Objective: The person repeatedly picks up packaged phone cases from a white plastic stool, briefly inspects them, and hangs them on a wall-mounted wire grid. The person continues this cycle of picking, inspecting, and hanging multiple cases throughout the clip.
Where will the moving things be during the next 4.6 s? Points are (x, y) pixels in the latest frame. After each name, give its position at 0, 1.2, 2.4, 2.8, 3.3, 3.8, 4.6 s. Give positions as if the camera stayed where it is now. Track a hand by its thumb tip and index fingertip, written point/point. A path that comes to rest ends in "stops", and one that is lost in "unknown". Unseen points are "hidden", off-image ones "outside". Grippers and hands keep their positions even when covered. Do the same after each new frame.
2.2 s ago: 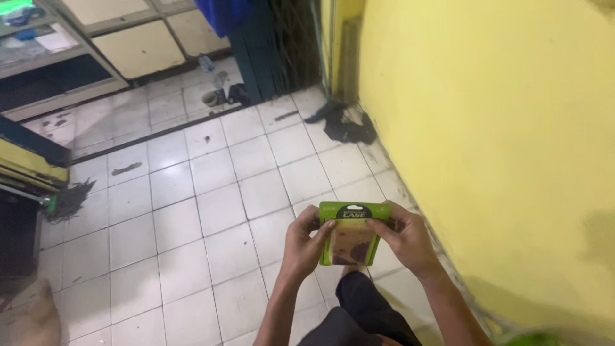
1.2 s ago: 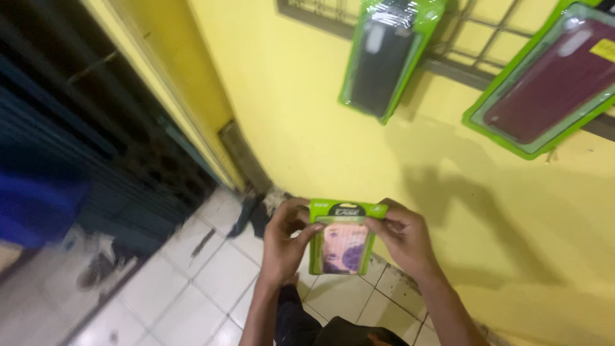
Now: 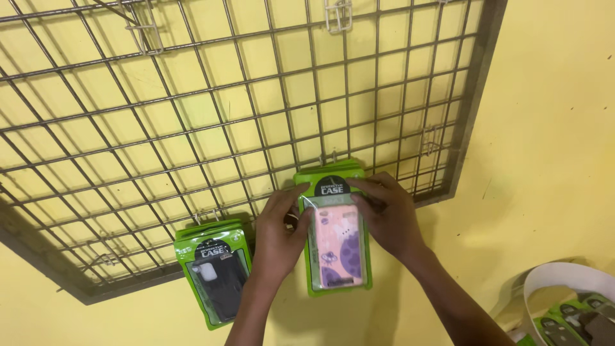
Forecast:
black and white swoosh phone case in green package: hidden outside (613, 258) (613, 239) outside outside outside
gray-brown wiping cloth: hidden (576, 317) (576, 317) (576, 317) (568, 304) (601, 281) (608, 342)
left hand: (313, 210)/(309, 181) outside (595, 309)/(580, 307) (613, 306)/(586, 304) (590, 335)/(579, 332) (590, 341)/(584, 329) outside/(569, 332)
right hand: (355, 200)/(350, 182) outside outside/(612, 272) outside/(608, 268) (581, 304)/(577, 287) (608, 286)/(604, 280) outside

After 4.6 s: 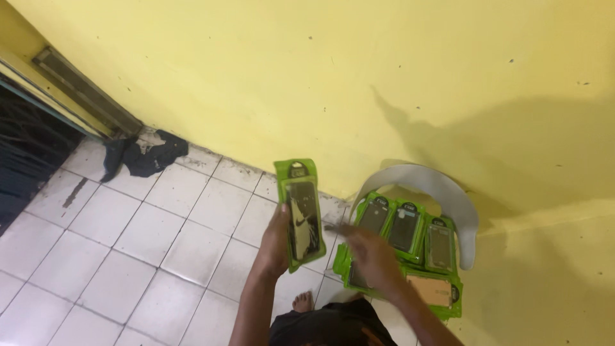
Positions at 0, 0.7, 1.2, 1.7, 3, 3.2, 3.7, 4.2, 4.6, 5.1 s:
black and white swoosh phone case in green package: (302, 215) (311, 206) (324, 213) (348, 250) (301, 221) (330, 210) (337, 227) (372, 265) (371, 276) (283, 294)
gray-brown wiping cloth: (338, 231) (359, 178) (385, 209) (363, 179) (411, 213) (340, 213) (401, 259) (394, 253) (401, 248) (391, 255)
left hand: (283, 204)/(303, 195) (289, 200)/(312, 190) (309, 202)/(305, 179) (330, 232)/(351, 230) (298, 221)/(304, 211) (317, 222)/(334, 207) (310, 215)/(333, 209) (346, 253)/(363, 254) (344, 262)/(362, 259) (264, 292)/(268, 276)
right hand: (347, 241)/(343, 239) (359, 202)/(354, 176) (399, 216)/(389, 206) (347, 215)/(355, 171) (408, 220)/(402, 220) (335, 247)/(337, 215) (416, 255)/(412, 259) (409, 255)/(414, 247) (409, 253)/(403, 248) (294, 259)/(292, 256)

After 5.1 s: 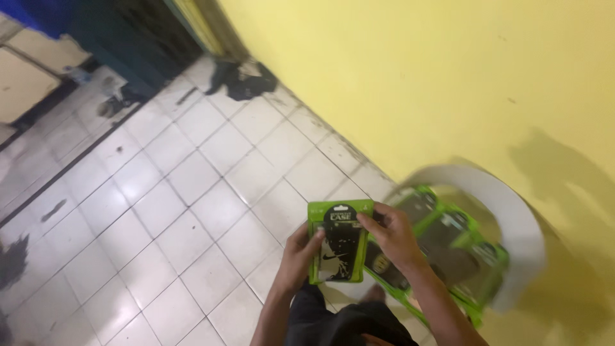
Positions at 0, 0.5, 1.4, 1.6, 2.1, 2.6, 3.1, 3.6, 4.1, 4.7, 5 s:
black and white swoosh phone case in green package: (338, 242) (228, 186) (207, 50) (211, 5) outside outside outside hidden hidden hidden hidden
plain pink phone case in green package: (460, 317) (460, 317) (460, 317) (460, 317) (460, 317) (460, 317) (460, 317) (460, 317) (460, 317) (460, 317) (473, 327)
gray-brown wiping cloth: (452, 261) (452, 261) (452, 261) (452, 261) (452, 261) (452, 261) (452, 261) (452, 261) (452, 261) (452, 261) (481, 282)
left hand: (323, 232)/(329, 223) (218, 209)/(219, 203) (187, 57)/(174, 22) outside outside outside outside (288, 150)/(302, 134) (346, 208)/(359, 204) (456, 282)/(463, 274) (461, 294)/(463, 284)
right hand: (359, 217)/(357, 215) (230, 156)/(229, 154) (206, 24)/(226, 1) outside outside outside outside (301, 193)/(316, 198) (362, 287)/(371, 289) (452, 327)/(476, 345) (459, 330)/(511, 345)

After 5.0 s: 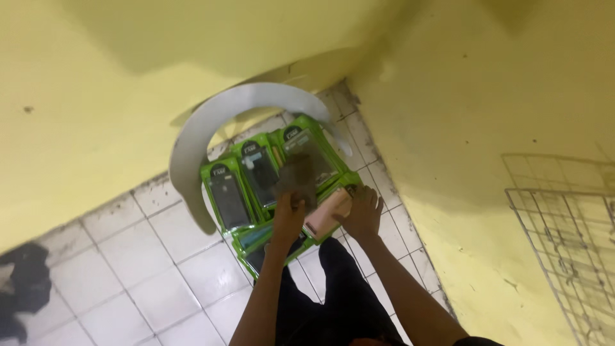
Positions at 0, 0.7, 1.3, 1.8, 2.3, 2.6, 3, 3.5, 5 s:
plain pink phone case in green package: (331, 211) (330, 204) (337, 199) (288, 219) (227, 260) (220, 256) (171, 263) (146, 279) (171, 296)
gray-brown wiping cloth: (298, 179) (302, 163) (302, 163) (302, 163) (294, 171) (291, 191) outside outside outside
left hand: (301, 202)/(295, 191) (316, 213)/(308, 194) (322, 214)/(305, 186) (276, 244)/(266, 225) (225, 285)/(209, 266) (214, 288)/(209, 262) (122, 335)/(153, 278) (158, 332)/(105, 301) (127, 314)/(154, 261)
right hand: (332, 215)/(359, 182) (361, 189)/(368, 186) (351, 204)/(357, 205) (326, 183)/(333, 177) (306, 178)/(322, 166) (312, 190)/(314, 175) (177, 325)/(143, 299) (159, 296)/(108, 284) outside/(137, 322)

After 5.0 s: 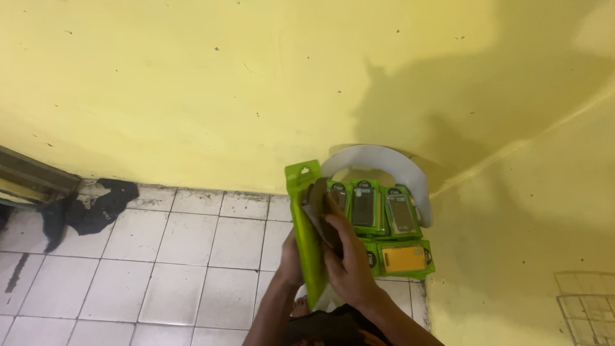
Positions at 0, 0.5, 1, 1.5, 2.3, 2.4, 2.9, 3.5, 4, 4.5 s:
plain pink phone case in green package: (309, 234) (314, 239) (301, 220) (318, 195) (351, 212) (354, 221) (390, 244) (383, 245) (284, 255) (147, 241)
gray-brown wiping cloth: (321, 211) (309, 189) (300, 217) (345, 265) (385, 245) (402, 255) (416, 233) (431, 221) stops
left hand: (308, 214)/(327, 198) (298, 213)/(312, 193) (265, 212)/(298, 194) (305, 200)/(273, 181) (354, 213)/(370, 209) (356, 214)/(366, 212) (393, 229)/(398, 228) (381, 238)/(388, 238) (260, 261)/(275, 254) (82, 245)/(83, 235)
right hand: (327, 245)/(327, 214) (304, 223)/(309, 185) (288, 257)/(291, 214) (356, 231)/(351, 229) (401, 271)/(391, 250) (420, 258)/(415, 247) (428, 220)/(428, 217) (440, 217)/(441, 211) (300, 229)/(292, 226) (122, 226)/(115, 212)

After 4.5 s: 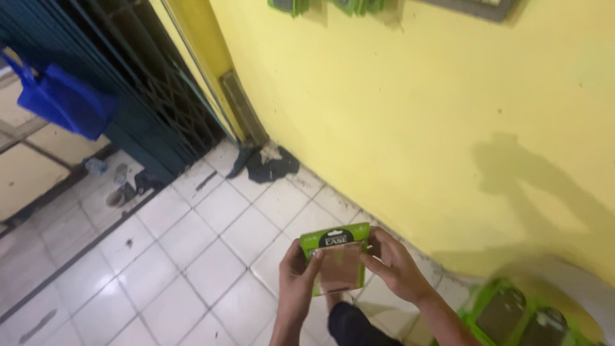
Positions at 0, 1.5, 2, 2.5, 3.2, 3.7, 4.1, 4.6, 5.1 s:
plain pink phone case in green package: (337, 260) outside outside outside hidden hidden hidden hidden hidden
left hand: (322, 252)/(322, 243) outside outside (369, 85)/(379, 85) (451, 295)/(454, 310) (560, 343)/outside outside outside outside
right hand: (360, 255)/(354, 238) outside outside (433, 145)/(448, 130) outside outside outside outside outside

